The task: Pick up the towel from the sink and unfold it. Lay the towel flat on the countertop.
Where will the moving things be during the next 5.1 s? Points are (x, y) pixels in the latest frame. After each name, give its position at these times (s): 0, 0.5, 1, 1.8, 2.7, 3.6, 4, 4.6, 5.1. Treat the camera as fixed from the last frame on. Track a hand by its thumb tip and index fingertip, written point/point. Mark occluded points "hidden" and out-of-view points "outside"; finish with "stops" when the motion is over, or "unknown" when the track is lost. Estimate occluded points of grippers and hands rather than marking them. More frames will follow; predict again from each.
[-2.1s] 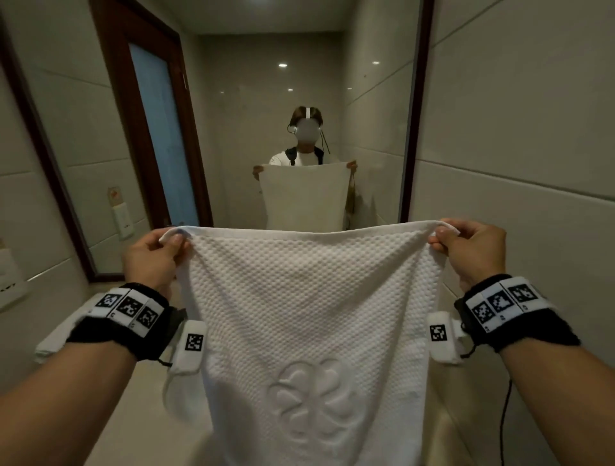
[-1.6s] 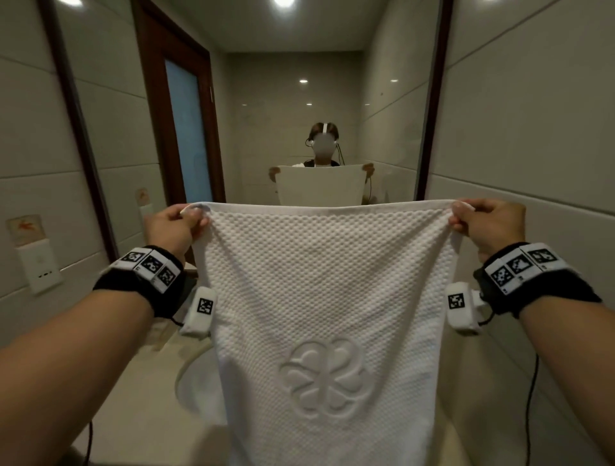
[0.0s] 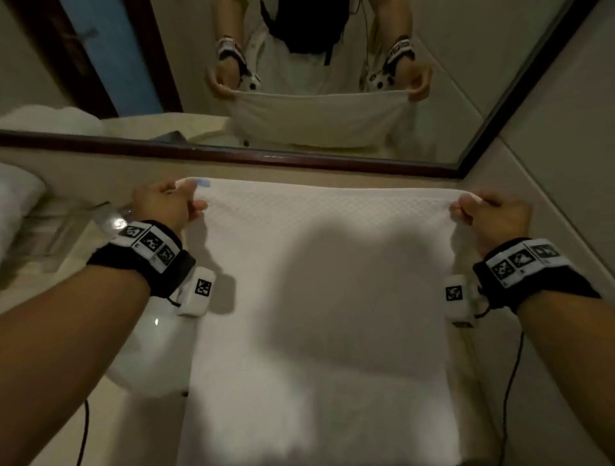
white textured towel: (325, 322) (315, 337) (317, 339) (318, 357) (321, 328) (324, 321) (327, 323) (326, 335) (326, 335)
left hand: (192, 178)/(189, 181) (225, 212)/(223, 214) (239, 216)/(235, 218) (233, 246)/(230, 243) (205, 390)/(198, 388) (194, 429)/(193, 442) (199, 430)/(193, 444) (207, 343)/(203, 348) (224, 279)/(222, 279)
right hand: (464, 198)/(464, 197) (397, 226)/(405, 221) (387, 232)/(395, 228) (396, 257)/(401, 251) (424, 394)/(432, 386) (437, 401)/(443, 408) (438, 401)/(447, 413) (370, 315)/(379, 329) (300, 251)/(308, 261)

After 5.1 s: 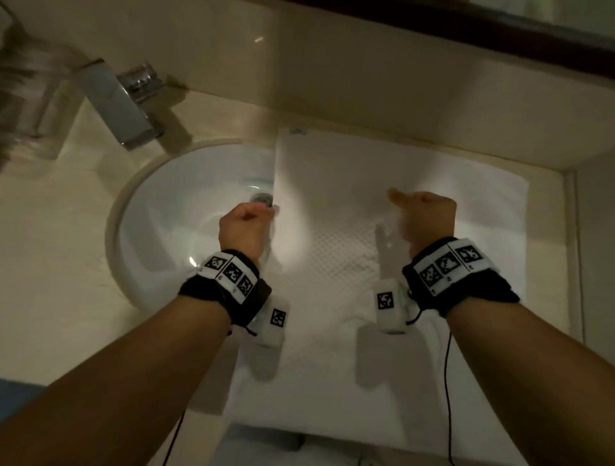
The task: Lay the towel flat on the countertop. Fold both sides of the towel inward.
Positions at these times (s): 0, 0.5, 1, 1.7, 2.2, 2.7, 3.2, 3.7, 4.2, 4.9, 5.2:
white textured towel: (380, 279) (377, 307) (383, 300) (399, 306) (419, 307) (414, 310) (410, 295) (420, 290) (420, 290) (431, 296) (433, 304)
left hand: (274, 209)/(271, 208) (286, 181)/(282, 180) (336, 173)/(341, 166) (416, 218)/(389, 228) (528, 252)/(508, 257) (521, 272)/(510, 266) (512, 290)/(495, 288) (464, 315)/(455, 322) (404, 382)/(382, 401) outside outside
right hand: (388, 190)/(400, 209) (362, 163)/(375, 177) (321, 146)/(333, 169) (432, 145)/(419, 172) (535, 165)/(520, 189) (517, 188)/(520, 209) (518, 194)/(536, 207) (517, 239)/(519, 252) (466, 340)/(471, 350) (506, 431)/(508, 443) (551, 433)/(532, 426)

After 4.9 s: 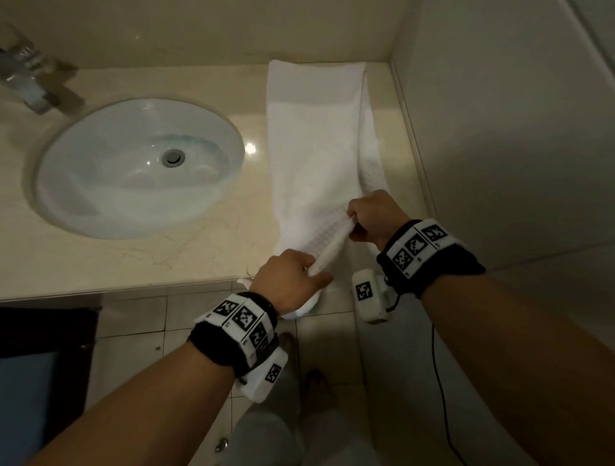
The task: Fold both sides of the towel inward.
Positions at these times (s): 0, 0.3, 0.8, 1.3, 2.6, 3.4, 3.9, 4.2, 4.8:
white textured towel: (322, 183) (333, 195) (340, 185) (336, 188) (338, 201) (334, 200) (336, 214) (336, 219) (337, 237)
left hand: (332, 271)/(308, 283) (384, 284)/(368, 294) (316, 226)/(318, 229) (315, 243)/(303, 256) (295, 233)/(297, 251) (291, 242)/(284, 253) (294, 240)/(283, 249) (292, 240)/(283, 248) (284, 244)/(278, 244)
right hand: (351, 215)/(349, 219) (383, 207)/(373, 210) (398, 207)/(392, 224) (375, 271)/(377, 254) (421, 259)/(416, 270) (398, 274)/(406, 271) (371, 291)/(381, 281) (367, 304)/(369, 304) (364, 362)/(362, 354)

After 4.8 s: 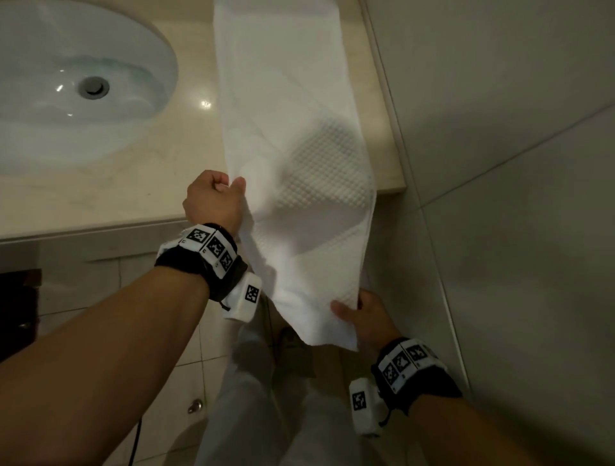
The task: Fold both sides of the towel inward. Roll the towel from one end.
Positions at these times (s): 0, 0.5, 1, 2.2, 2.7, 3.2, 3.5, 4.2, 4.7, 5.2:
white textured towel: (296, 168) (297, 177) (297, 184) (297, 204) (314, 212) (301, 212) (291, 209) (280, 190) (260, 170) (244, 131)
left hand: (235, 177)/(228, 179) (254, 247)/(249, 262) (273, 284)/(277, 289) (203, 295)/(228, 262) (231, 345)/(210, 290) (178, 292)/(199, 293) (178, 290)/(184, 279) (208, 277)/(196, 275) (179, 225)/(174, 224) (170, 167)/(155, 154)
right hand: (330, 302)/(328, 295) (333, 278)/(329, 267) (356, 269)/(347, 258) (423, 300)/(429, 290) (401, 329)/(421, 278) (433, 284)/(439, 275) (427, 289)/(413, 301) (383, 290)/(391, 284) (384, 251)/(383, 237) (335, 224)/(348, 205)

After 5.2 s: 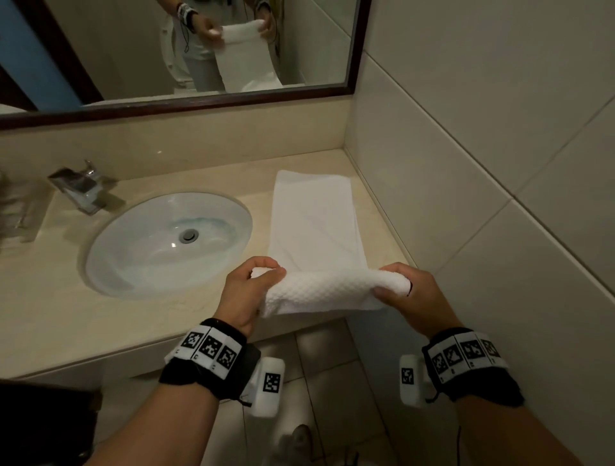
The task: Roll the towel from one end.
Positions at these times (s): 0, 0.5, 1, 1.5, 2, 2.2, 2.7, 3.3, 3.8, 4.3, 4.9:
white textured towel: (320, 252) (318, 247) (316, 250) (317, 239) (317, 225) (317, 221) (319, 212) (315, 208) (318, 202) stops
left hand: (286, 274)/(279, 269) (282, 267)/(278, 264) (276, 260)/(276, 261) (285, 269)/(278, 248) (287, 228)/(280, 248) (288, 218)/(284, 235) (298, 227)/(288, 202) (282, 202)/(280, 220) (295, 217)/(283, 194) (277, 197)/(278, 209) (294, 215)/(282, 185)
right hand: (372, 292)/(377, 281) (374, 265)/(374, 266) (362, 290)/(367, 265) (366, 249)/(364, 253) (358, 260)/(360, 224) (355, 246)/(358, 226) (360, 210)/(360, 213) (347, 230)/(346, 206) (350, 205)/(353, 208) (346, 219)/(354, 184) (346, 206)/(353, 201)

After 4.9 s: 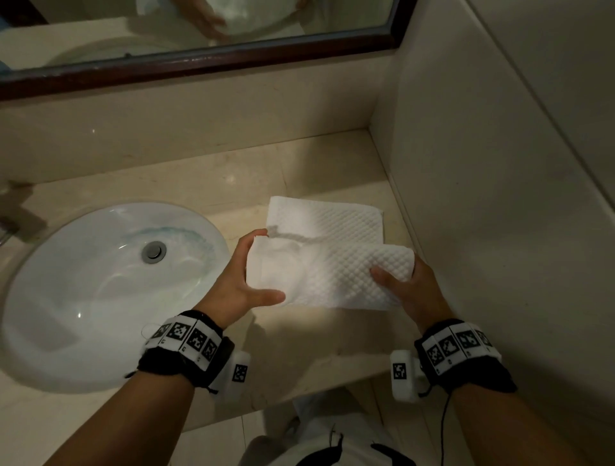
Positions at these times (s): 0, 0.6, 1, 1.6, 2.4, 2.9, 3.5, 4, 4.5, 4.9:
white textured towel: (327, 264) (325, 271) (326, 269) (330, 287) (315, 300) (292, 314) (217, 321) outside outside outside
left hand: (288, 296)/(270, 235) (274, 251)/(278, 250) (288, 270)/(272, 230) (288, 272)/(283, 252) (281, 251)/(254, 242) (300, 298)/(292, 264) (226, 312)/(191, 251) outside outside outside
right hand: (372, 271)/(382, 254) (368, 294)/(387, 235) (364, 283)/(373, 254) (367, 274)/(378, 266) (328, 306)/(333, 293) (296, 326)/(290, 309) (201, 305)/(203, 261) outside outside outside

